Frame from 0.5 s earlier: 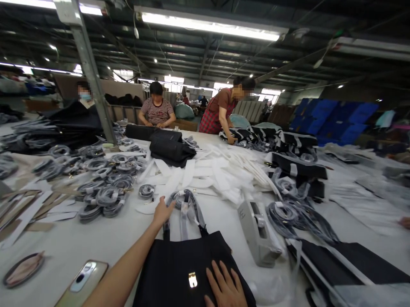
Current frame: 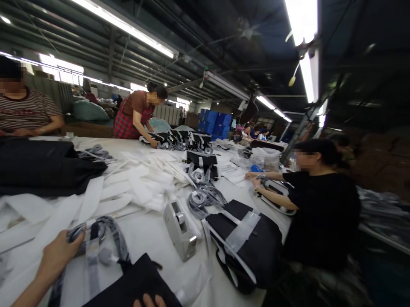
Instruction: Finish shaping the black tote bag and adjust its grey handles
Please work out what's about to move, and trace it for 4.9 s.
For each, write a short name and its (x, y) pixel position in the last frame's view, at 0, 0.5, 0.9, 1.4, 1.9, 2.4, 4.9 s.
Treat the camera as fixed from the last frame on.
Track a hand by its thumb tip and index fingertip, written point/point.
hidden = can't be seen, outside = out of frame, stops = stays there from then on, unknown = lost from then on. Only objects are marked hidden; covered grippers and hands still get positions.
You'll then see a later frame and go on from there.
translucent plastic wrapping strip: (194, 286) (194, 286) (194, 286) hidden hidden outside outside

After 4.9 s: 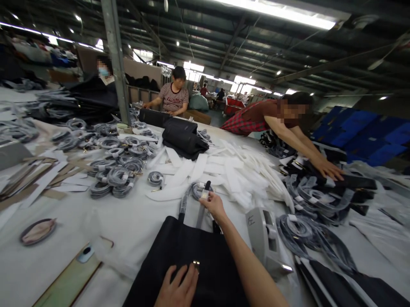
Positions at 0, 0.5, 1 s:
black tote bag with grey wrapped handles: (189, 269) (189, 287) (188, 289)
left hand: (193, 292)/(203, 271) outside/(200, 272) outside/(194, 278)

